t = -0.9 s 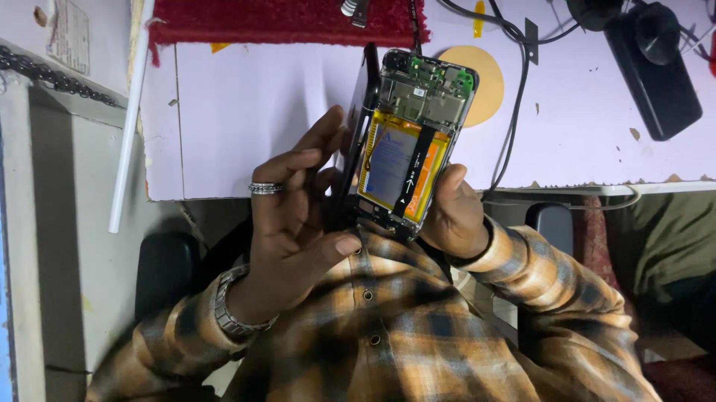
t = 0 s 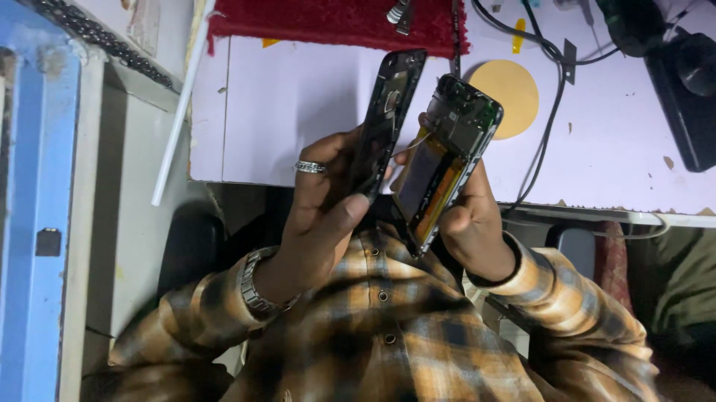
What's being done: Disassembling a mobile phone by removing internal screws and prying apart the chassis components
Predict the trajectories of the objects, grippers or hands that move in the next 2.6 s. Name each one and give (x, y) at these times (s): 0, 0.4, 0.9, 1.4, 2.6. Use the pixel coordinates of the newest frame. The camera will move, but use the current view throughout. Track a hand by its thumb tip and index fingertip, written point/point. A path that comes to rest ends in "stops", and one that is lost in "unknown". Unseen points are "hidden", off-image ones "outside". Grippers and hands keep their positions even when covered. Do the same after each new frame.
black phone back cover: (386, 128) (384, 132) (368, 136) (434, 193) (435, 233)
opened phone body with exposed battery: (444, 163) (457, 169) (463, 140) (472, 129) (449, 173)
left hand: (361, 202)/(355, 138) (342, 194)/(365, 147) (347, 225)/(350, 160) (398, 241)/(406, 236) (430, 268)/(459, 256)
right hand: (459, 224)/(429, 140) (489, 230)/(425, 131) (515, 148)/(437, 121) (438, 189)/(428, 150) (446, 196)/(440, 159)

